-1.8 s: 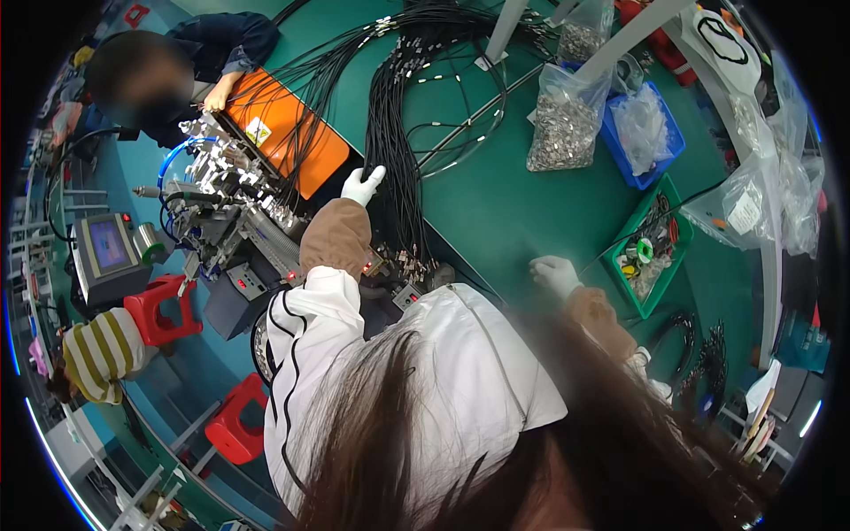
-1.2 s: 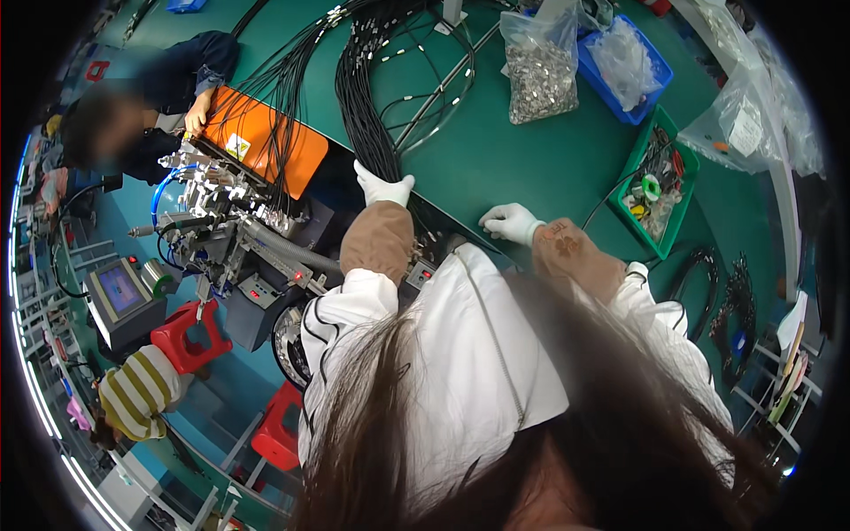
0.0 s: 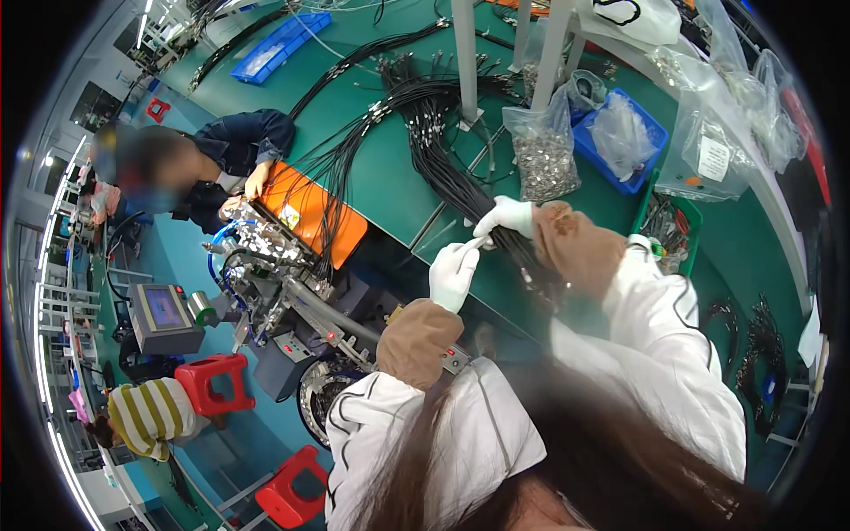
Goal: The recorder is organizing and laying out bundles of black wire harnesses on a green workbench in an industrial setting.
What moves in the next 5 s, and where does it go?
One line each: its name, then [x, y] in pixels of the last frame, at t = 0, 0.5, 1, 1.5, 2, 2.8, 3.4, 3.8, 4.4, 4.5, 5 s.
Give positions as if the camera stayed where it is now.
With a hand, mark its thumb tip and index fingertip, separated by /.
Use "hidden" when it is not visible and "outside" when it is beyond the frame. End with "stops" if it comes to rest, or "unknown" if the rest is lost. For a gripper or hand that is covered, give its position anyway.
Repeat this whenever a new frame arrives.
bundle of black wires with white labels: [432, 146] [488, 175] [511, 210] [547, 206] [591, 233] [667, 426] [695, 460] [709, 474] [723, 465] [723, 461] [730, 450]
left hand: [474, 250]/[478, 240] [456, 194]/[461, 205] [445, 163]/[478, 166] [467, 135]/[491, 130] [455, 161]/[506, 140] [623, 296]/[645, 314] [738, 384]/[734, 399] [748, 410]/[745, 422] [732, 407]/[733, 421] [728, 402]/[730, 416] [725, 405]/[729, 414]
right hand: [476, 233]/[473, 228] [577, 283]/[573, 271] [616, 324]/[609, 309] [669, 370]/[666, 341] [723, 387]/[727, 363] [662, 501]/[670, 494] outside outside [710, 508]/[713, 502] [712, 505]/[716, 500] [732, 482]/[734, 474]

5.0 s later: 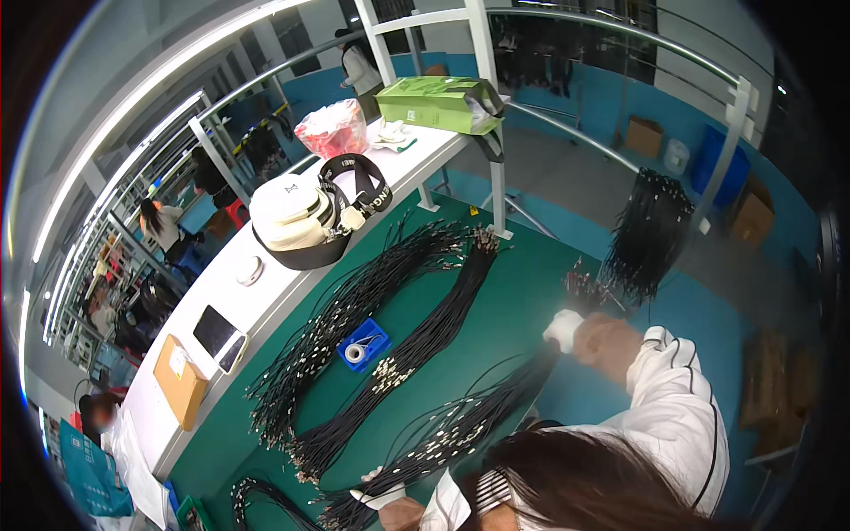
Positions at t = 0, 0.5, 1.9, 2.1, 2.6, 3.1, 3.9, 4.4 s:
bundle of black wires with white labels: [454, 438] [459, 422] [442, 425] [442, 427] [447, 410] [445, 413] [439, 429] [458, 416]
left hand: [348, 492]/[366, 480] [395, 477]/[382, 494] [500, 397]/[479, 371] [505, 391]/[481, 374] [494, 369]/[479, 365] [499, 379]/[481, 371] [466, 396]/[441, 391] [457, 430]/[426, 421]
right hand: [564, 344]/[549, 341] [536, 337]/[518, 332] [500, 345]/[490, 328] [510, 356]/[499, 333] [524, 348]/[512, 330] [525, 339]/[518, 322] [511, 338]/[507, 325] [510, 388]/[483, 378]

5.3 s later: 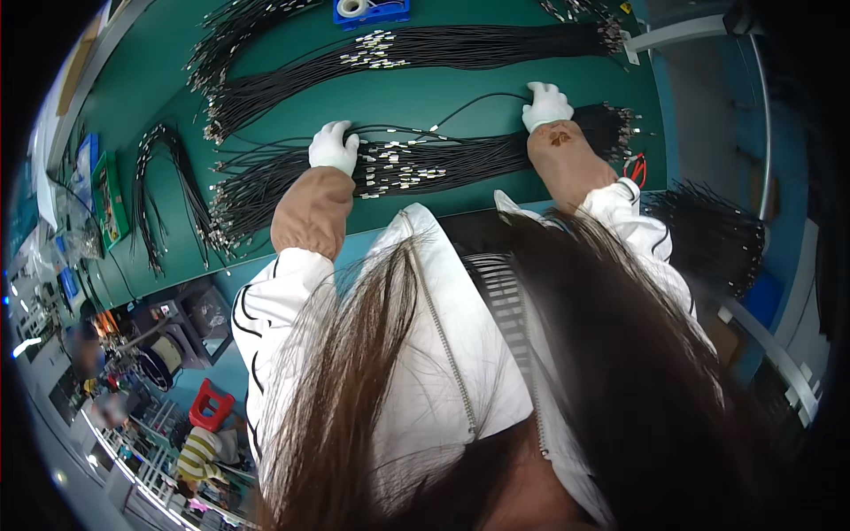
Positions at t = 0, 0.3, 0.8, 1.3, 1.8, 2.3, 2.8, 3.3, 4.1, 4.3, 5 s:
single black wire with white labels: [430, 129] [432, 127] [424, 112] [422, 59] [376, 93] [370, 105] stops
single black wire with white labels: hidden hidden hidden hidden [417, 118] [417, 118] [418, 119] [418, 119] [407, 101] [397, 114] [393, 106]
left hand: [355, 136]/[348, 122] [372, 143]/[351, 144] [361, 150]/[345, 145] [327, 85]/[325, 78] [281, 119]/[286, 106] [329, 147]/[313, 155] [313, 139]/[310, 128] [339, 134]/[334, 130] [321, 133]/[321, 127] [324, 121]/[322, 119] [338, 144]/[331, 142]
right hand: [528, 102]/[532, 88] [517, 89]/[524, 85] [554, 67]/[554, 51] [614, 63]/[617, 55] [599, 84]/[612, 92] [496, 140]/[499, 132] [495, 140]/[497, 134] [490, 140]/[493, 136] [461, 107]/[461, 107] [468, 114]/[467, 113] [475, 106]/[476, 104]

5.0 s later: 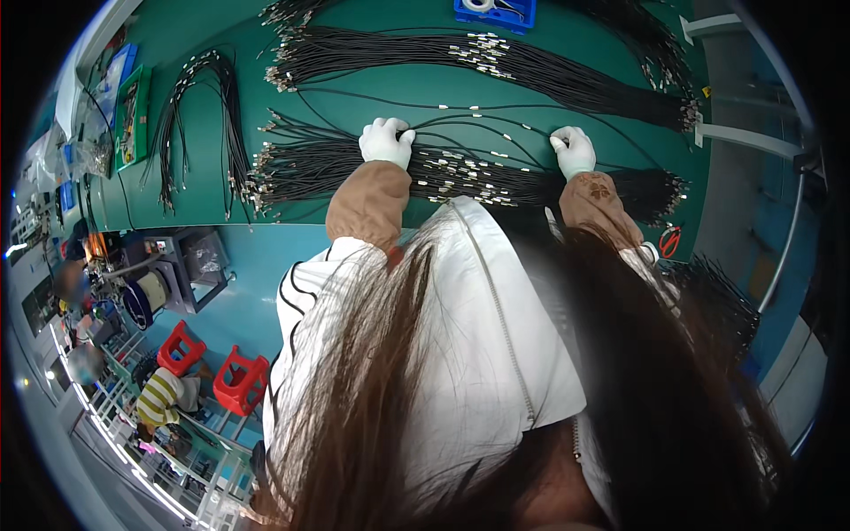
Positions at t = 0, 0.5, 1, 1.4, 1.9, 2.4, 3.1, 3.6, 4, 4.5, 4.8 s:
bundle of black wires with white labels: [465, 177] [465, 177] [465, 177] [465, 177] [495, 186] [498, 184] [484, 185] stops
single black wire with white labels: [489, 118] [500, 117] [516, 119] stops
single black wire with white labels: [498, 133] [498, 133] [498, 133] [498, 133] [506, 147] [512, 147] [509, 152] [492, 142] [479, 143] [486, 137] [486, 123]
left hand: [410, 133]/[403, 128] [407, 116]/[399, 115] [410, 118]/[399, 117] [427, 128]/[419, 121] [480, 136]/[477, 130] [468, 129]/[461, 126] [459, 132]/[458, 129] [463, 135]/[462, 131] [458, 138]/[461, 135] [460, 133]/[460, 130] [448, 130]/[446, 126]
right hand: [552, 138]/[553, 137] [546, 138]/[547, 137] [542, 160]/[543, 154] [542, 193]/[546, 184] [559, 217]/[569, 191] [557, 219]/[568, 199] [542, 179]/[544, 176] [513, 155]/[519, 154] [497, 152]/[500, 150] [547, 160]/[554, 158] [530, 161]/[537, 157]

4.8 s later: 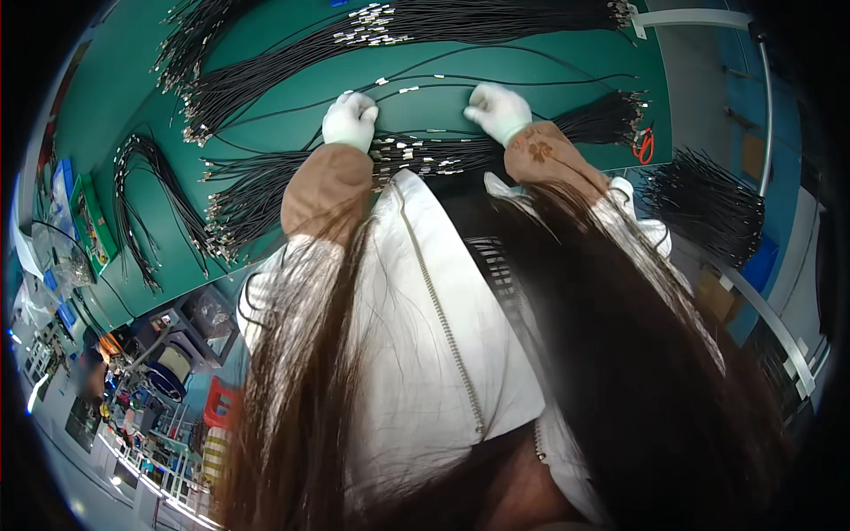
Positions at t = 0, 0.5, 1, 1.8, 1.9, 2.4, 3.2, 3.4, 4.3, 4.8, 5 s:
single black wire with white labels: hidden [405, 138] [419, 130] [424, 116] [422, 114] [423, 88] [421, 90] [421, 90] hidden hidden hidden
single black wire with white labels: hidden hidden hidden hidden hidden hidden hidden hidden [431, 117] [427, 121] [429, 99]
left hand: [374, 110]/[371, 106] [370, 138]/[368, 137] [373, 120]/[368, 121] [373, 113]/[366, 118] [371, 113]/[366, 118] [384, 128]/[380, 127] [384, 132]/[383, 118] [384, 133]/[384, 123] [382, 126]/[380, 124] [384, 131]/[384, 126] [381, 124]/[382, 117]
right hand: [469, 111]/[475, 105] [463, 88]/[469, 86] [460, 157]/[467, 136] [458, 141]/[453, 133] [456, 135]/[451, 126] [469, 124]/[465, 104] [476, 101]/[481, 97] [473, 124]/[473, 116] [454, 121]/[455, 115] [440, 120]/[443, 117] [443, 96]/[448, 93]

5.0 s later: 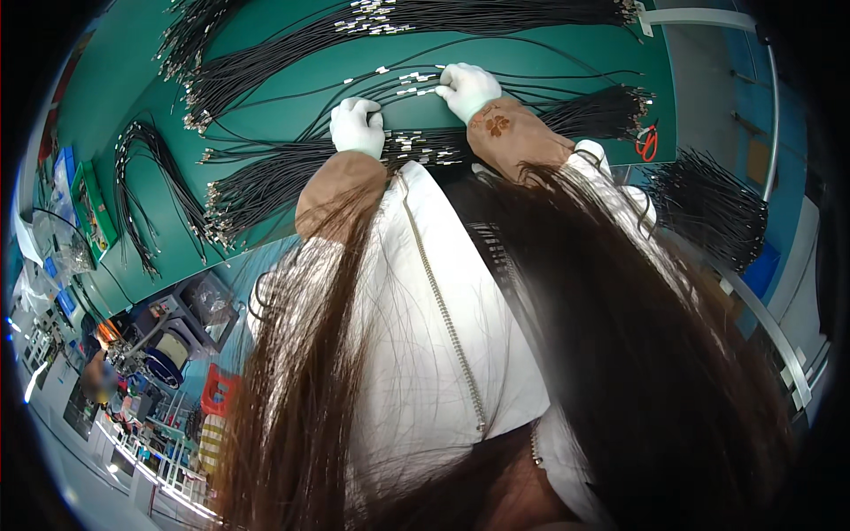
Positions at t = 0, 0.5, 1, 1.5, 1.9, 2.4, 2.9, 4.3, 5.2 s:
single black wire with white labels: hidden [429, 102] [428, 101] [411, 101] [412, 102] [416, 101] [415, 101] hidden hidden
left hand: [376, 116]/[377, 109] [371, 131]/[370, 128] [364, 126]/[360, 123] [368, 134]/[362, 133] [370, 129]/[366, 130] [362, 118]/[363, 114] [361, 120]/[359, 115] [369, 140]/[367, 135] [367, 124]/[363, 120]
right hand: [439, 88]/[444, 84] [444, 129]/[449, 122] [449, 112]/[457, 110] [456, 106]/[472, 106] [457, 105]/[471, 106] [444, 118]/[447, 114] [432, 124]/[432, 120] [434, 134]/[436, 129] [435, 110]/[440, 107]

